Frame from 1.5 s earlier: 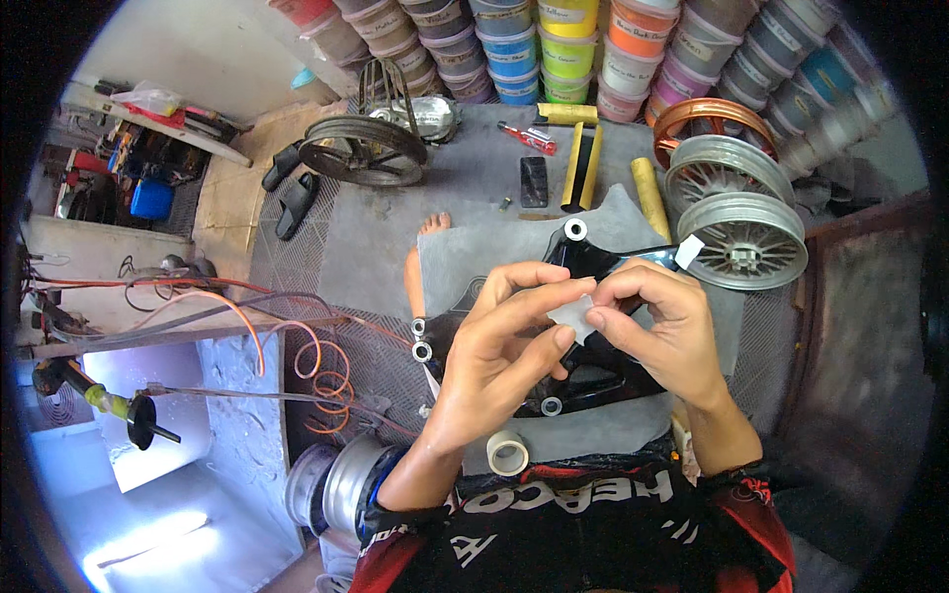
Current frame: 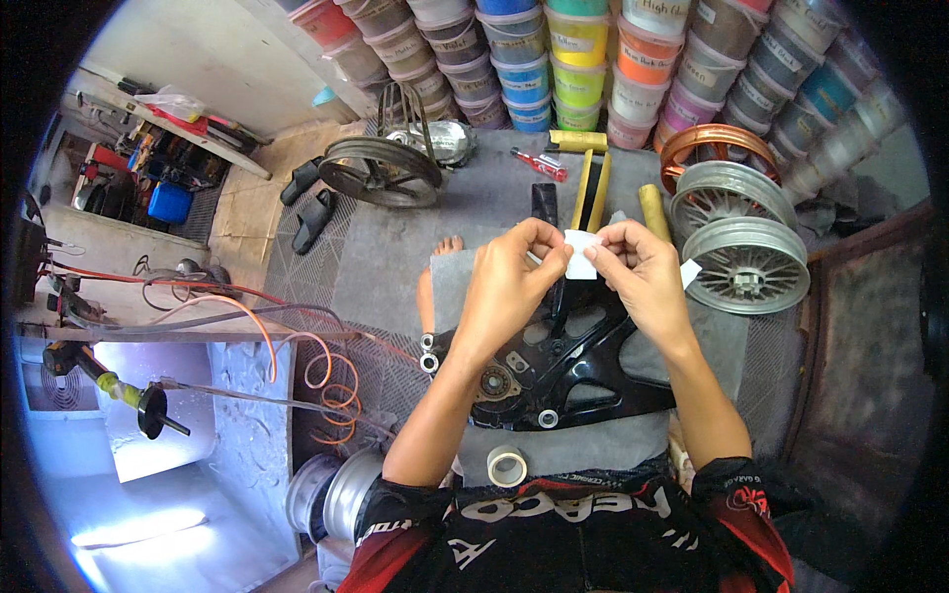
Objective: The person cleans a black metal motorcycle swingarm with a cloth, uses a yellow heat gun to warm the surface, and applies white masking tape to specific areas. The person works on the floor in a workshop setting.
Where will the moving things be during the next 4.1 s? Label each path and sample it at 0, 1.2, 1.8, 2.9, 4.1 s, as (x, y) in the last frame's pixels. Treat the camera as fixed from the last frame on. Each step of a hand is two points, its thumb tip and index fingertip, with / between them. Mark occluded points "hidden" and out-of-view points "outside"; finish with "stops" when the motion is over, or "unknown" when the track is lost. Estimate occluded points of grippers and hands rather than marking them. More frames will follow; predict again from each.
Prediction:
white masking tape piece: (581, 255) (589, 305) (580, 261) (575, 255) (582, 290)
left hand: (567, 252)/(556, 251) (573, 298)/(570, 287) (568, 246)/(562, 240) (571, 242)/(560, 229) (568, 284)/(565, 283)
right hand: (591, 250)/(595, 250) (604, 296)/(606, 285) (593, 250)/(597, 241) (586, 244)/(587, 241) (592, 295)/(597, 288)

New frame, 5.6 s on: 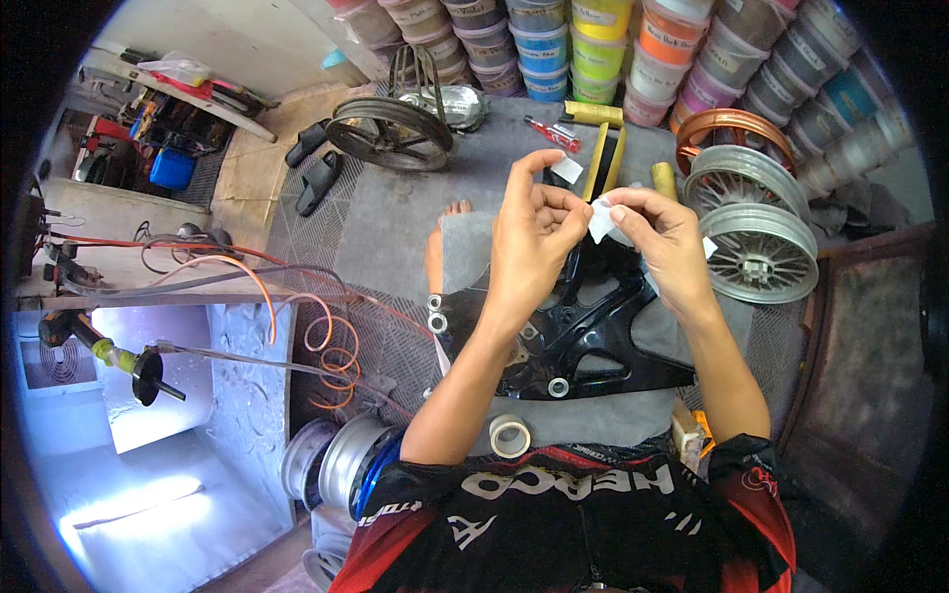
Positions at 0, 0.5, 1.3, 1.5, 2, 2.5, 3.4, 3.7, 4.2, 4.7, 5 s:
white masking tape piece: (709, 248) (709, 248) (709, 248) (709, 248) (709, 248) (709, 248) (709, 248) (702, 249) (744, 251) (785, 324) (774, 320)
small torn strip of white tape: (566, 169) (560, 177) (559, 174) (550, 171) hidden hidden hidden hidden (635, 232) (672, 244) (692, 252)
thin pen-like craft knife: hidden hidden hidden hidden (709, 333) (645, 388) (734, 271) (698, 206) (760, 208) (753, 273) (742, 273)
left hand: (587, 212)/(556, 159) (578, 212)/(548, 166) (580, 212)/(547, 162) (576, 216)/(541, 160) (352, 228)/(338, 236) (278, 295)/(267, 283) (526, 343)/(483, 292) (613, 369)/(578, 322) (634, 307)/(632, 248) (717, 306)/(725, 286) (708, 306)/(710, 293)
right hand: (613, 211)/(603, 201) (605, 216)/(602, 206) (601, 215)/(601, 201) (606, 214)/(619, 184) (743, 196)/(735, 193) (663, 359)/(668, 362) (729, 292)/(719, 282) (697, 244)/(690, 237) (735, 248)/(733, 241) (725, 315)/(730, 299) (716, 316)/(724, 299)

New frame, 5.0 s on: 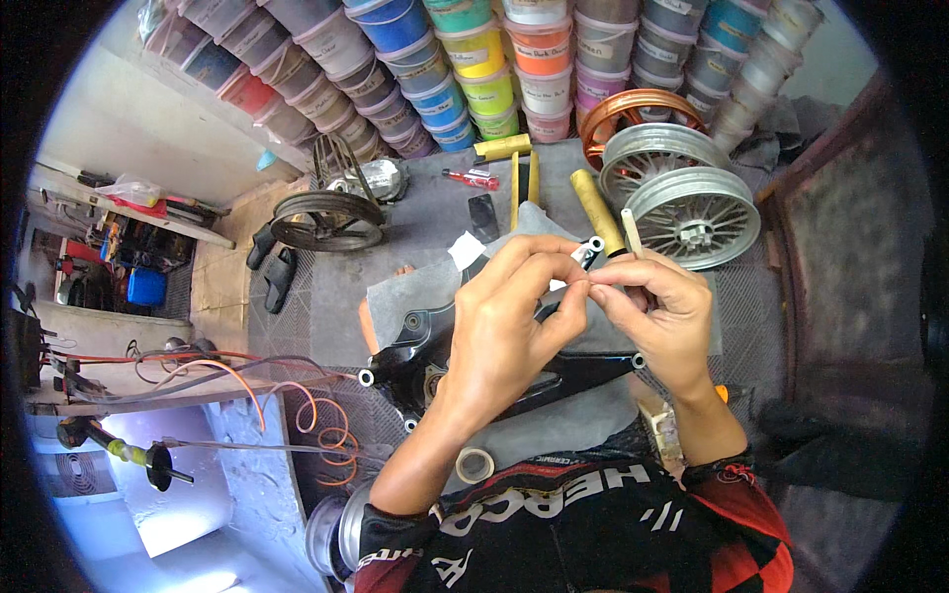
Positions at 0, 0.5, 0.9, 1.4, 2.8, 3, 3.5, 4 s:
white masking tape piece: (587, 277) (594, 288) (589, 299) (565, 286) (586, 257) (617, 226) (594, 244) (597, 244)
small torn strip of white tape: (540, 247) (577, 246) (571, 244) (526, 207) (512, 221) (447, 226) (470, 267) (479, 268)
thin pen-like craft knife: (635, 245) (640, 272) (647, 286) (635, 238) (639, 214) (662, 198) (629, 216) (628, 218)
left hand: (579, 290)/(573, 277) (576, 289)/(573, 279) (577, 295)/(573, 286) (545, 300)/(502, 214) (531, 327)/(561, 241) (486, 326)/(482, 233) (502, 350)/(491, 277) (510, 349)/(504, 279)
right hand: (599, 295)/(599, 276) (597, 298)/(607, 287) (596, 310)/(603, 302) (595, 297)/(587, 270) (606, 252)/(611, 253) (627, 229)/(629, 233) (602, 249)/(608, 249) (601, 250)/(613, 248)

